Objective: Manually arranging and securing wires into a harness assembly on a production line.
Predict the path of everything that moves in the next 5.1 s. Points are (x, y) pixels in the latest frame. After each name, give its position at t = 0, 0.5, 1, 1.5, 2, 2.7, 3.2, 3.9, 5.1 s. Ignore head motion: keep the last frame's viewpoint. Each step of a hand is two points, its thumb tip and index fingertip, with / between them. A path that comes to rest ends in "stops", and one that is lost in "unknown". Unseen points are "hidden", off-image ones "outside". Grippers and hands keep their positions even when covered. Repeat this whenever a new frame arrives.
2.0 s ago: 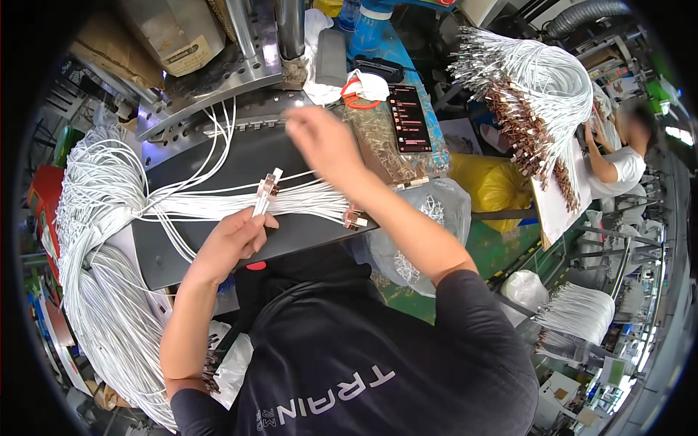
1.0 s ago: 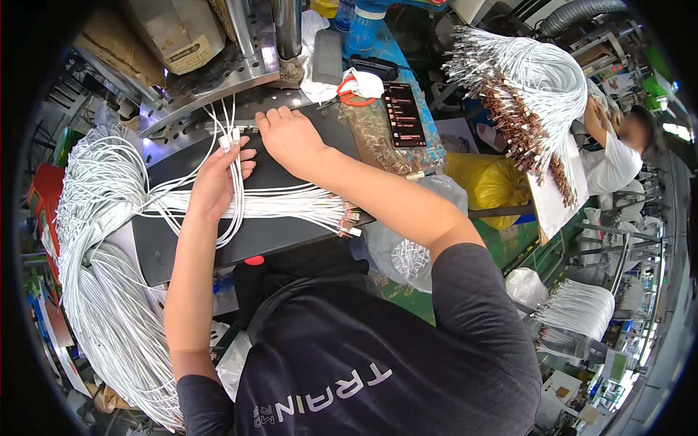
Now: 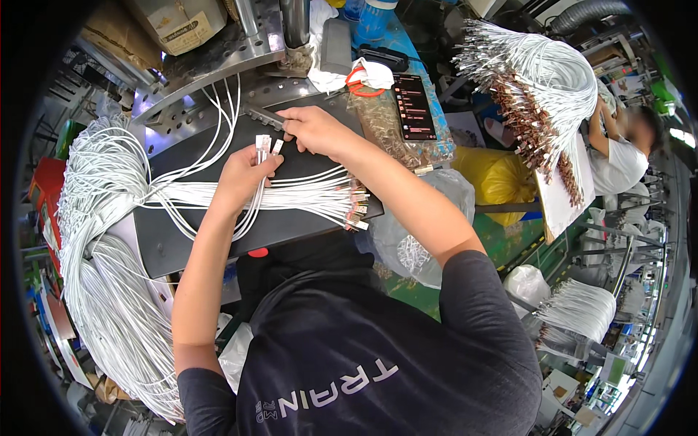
metal connector jig bar: (270, 119) (274, 121) (270, 122) (274, 125) (270, 122) (274, 128) (276, 130) (285, 132) (290, 145)
bunch of four white cables: (225, 125) (225, 125) (225, 125) (225, 125) (225, 125) (225, 125) (225, 125) (225, 125) (50, 200)
bunch of four white cables: (261, 174) (264, 173) (258, 177) (275, 174) (277, 165) (265, 171) (265, 178) (275, 181) (285, 191)
left hand: (281, 159)/(278, 161) (284, 159)/(281, 162) (279, 160)/(279, 160) (284, 158)/(285, 163) (284, 149)/(290, 156) (273, 149)/(280, 156) (272, 150)/(277, 159) (263, 148)/(269, 161) (51, 190)/(63, 196)
right hand: (286, 125)/(276, 122) (292, 121)/(284, 121) (290, 122)/(281, 121) (296, 123)/(282, 122) (292, 132)/(283, 127) (288, 144)/(285, 132) (290, 150)/(291, 135) (298, 149)/(298, 138) (244, 49)/(253, 37)

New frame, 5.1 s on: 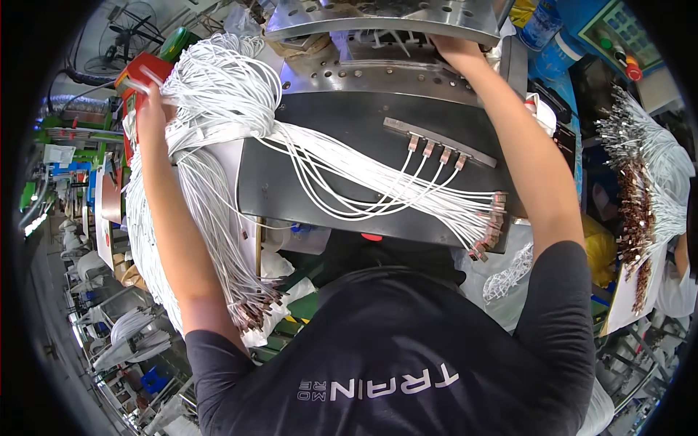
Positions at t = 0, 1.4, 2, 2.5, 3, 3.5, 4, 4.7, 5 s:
bunch of four white cables: (417, 183) (402, 84) (393, 94) stops
left hand: (156, 83)/(170, 93) (405, 57)/(400, 54) (387, 48)/(382, 24) (336, 223)/(348, 238) (318, 226)/(327, 229) (316, 211)/(333, 218) (390, 234)/(391, 231) (494, 187)/(489, 174) (509, 193)/(504, 178)
right hand: (423, 28)/(432, 19) (433, 18)/(434, 15) (395, 52)/(405, 31) (573, 201)/(567, 196) (482, 257)/(477, 256) (501, 243)/(509, 232) (492, 216)/(495, 204) (447, 86)/(452, 71) (470, 91)/(470, 76)

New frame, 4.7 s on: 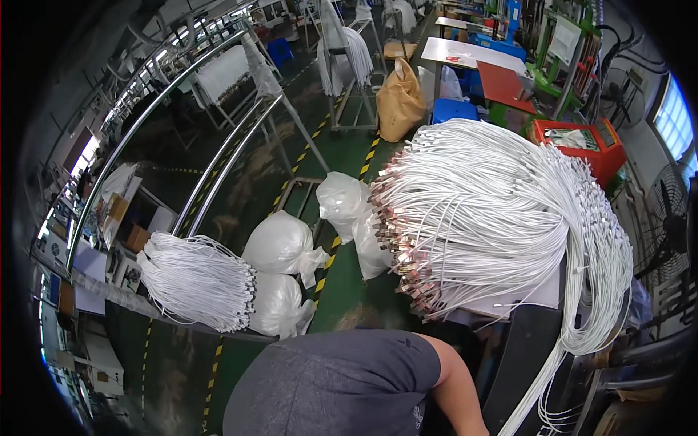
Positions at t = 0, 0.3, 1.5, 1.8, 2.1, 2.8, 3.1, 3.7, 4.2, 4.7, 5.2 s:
bunch of four white cables: hidden hidden outside outside (537, 435) outside (530, 434) (520, 428) (507, 433) stops
left hand: outside outside (518, 416)/(523, 412) (540, 401)/(539, 396) (561, 388)/(554, 383) outside (539, 435)/outside (529, 433)/(524, 432) outside outside outside

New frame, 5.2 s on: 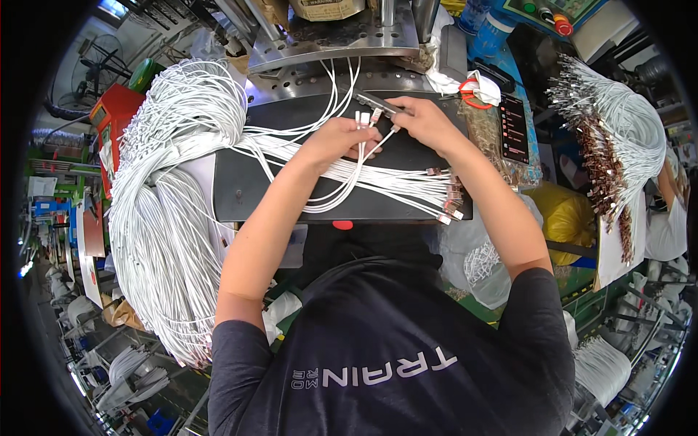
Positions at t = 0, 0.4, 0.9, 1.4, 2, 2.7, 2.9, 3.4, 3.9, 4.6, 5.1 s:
metal connector jig bar: hidden hidden hidden hidden hidden hidden hidden (344, 78) (402, 90) stops
metal connector jig bar: (382, 106) (387, 108) (396, 105) (391, 115) (389, 113) (383, 123) (383, 123) (383, 123) (359, 98) hidden hidden
bunch of four white cables: (339, 94) (339, 94) (339, 94) (339, 94) (339, 94) (335, 68) (320, 80) hidden hidden hidden hidden
bunch of four white cables: (363, 150) (371, 154) (370, 148) (370, 158) (366, 155) (374, 163) (374, 163) (374, 163) (360, 138) (350, 89) (349, 85)
white plastic molding runner: hidden hidden hidden hidden hidden hidden hidden (367, 88) (384, 109) stops
left hand: (381, 131)/(380, 140) (383, 138)/(378, 147) (367, 116)/(371, 130) (383, 137)/(378, 146) (364, 124)/(367, 138) (343, 69)/(349, 80) (331, 87)/(330, 87) (237, 143)/(238, 145) (372, 170)/(366, 165) (333, 57)/(336, 46) (334, 53)/(330, 32)
right hand: (394, 115)/(383, 103) (397, 122)/(388, 111) (395, 124)/(397, 112) (398, 136)/(396, 119) (397, 133)/(394, 119) (365, 23)/(377, 16) (363, 10)/(380, 12) (393, 73)/(396, 62) (397, 101)/(397, 90) (353, 34)/(357, 27) (352, 53)/(363, 36)

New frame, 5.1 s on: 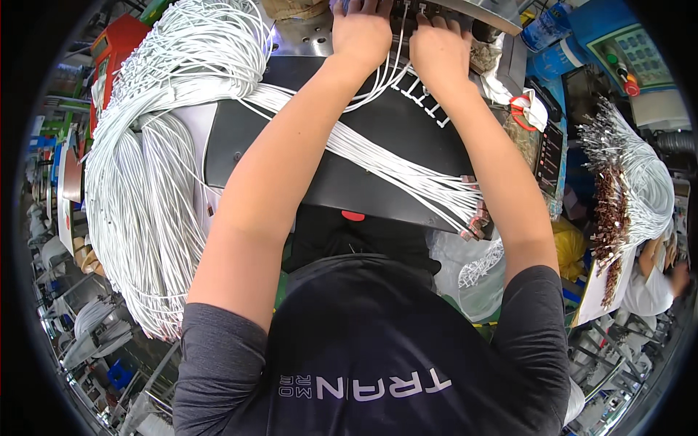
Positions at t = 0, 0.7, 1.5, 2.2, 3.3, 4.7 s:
thick bundle of white cables: (390, 166) (390, 166) (390, 166) (391, 160) (407, 158) (418, 168)
left hand: (382, 21)/outside (268, 204)/(279, 204) (255, 201)/(265, 205) (419, 191)/(437, 151) (428, 146)/(414, 137) (417, 171)/(416, 191)
right hand: (404, 26)/(421, 13) (439, 247)/(434, 245) (421, 237)/(418, 231) (436, 112)/(432, 97) (528, 157)/(560, 155) (425, 155)/(426, 132)

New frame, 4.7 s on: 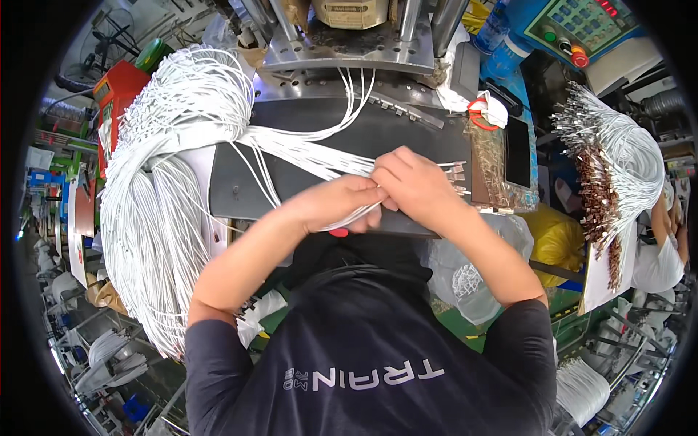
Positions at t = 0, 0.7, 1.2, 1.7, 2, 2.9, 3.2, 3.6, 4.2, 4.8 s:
metal connector jig bar: (406, 110) (396, 110) (388, 115) (394, 113) (398, 111) (402, 119) (407, 114) (404, 117) (397, 125) (397, 125)
bunch of four white cables: (353, 104) (353, 104) (353, 104) (353, 104) (353, 104) (353, 104) (353, 104) (353, 104) (350, 92) (188, 28)
bunch of four white cables: (358, 213) (369, 147) (374, 151) (380, 152) (374, 155) (377, 157) (373, 153) (371, 155) (385, 165) (385, 165)
left hand: (384, 184)/(388, 203) (384, 119)/(389, 127) (395, 131)/(395, 144) (396, 133)/(394, 145) (389, 141)/(384, 147) (390, 130)/(389, 141) (377, 121)/(379, 133) (386, 121)/(386, 144) (346, 71)/(346, 76) (176, 53)/(189, 56)
right hand: (393, 170)/(391, 150) (411, 127)/(408, 103) (410, 120)/(398, 117) (405, 120)/(395, 115) (408, 126)/(399, 119) (401, 138)/(401, 124) (407, 133)/(408, 120) (407, 139)/(405, 125) (411, 66)/(416, 57) (384, 18)/(400, 23)

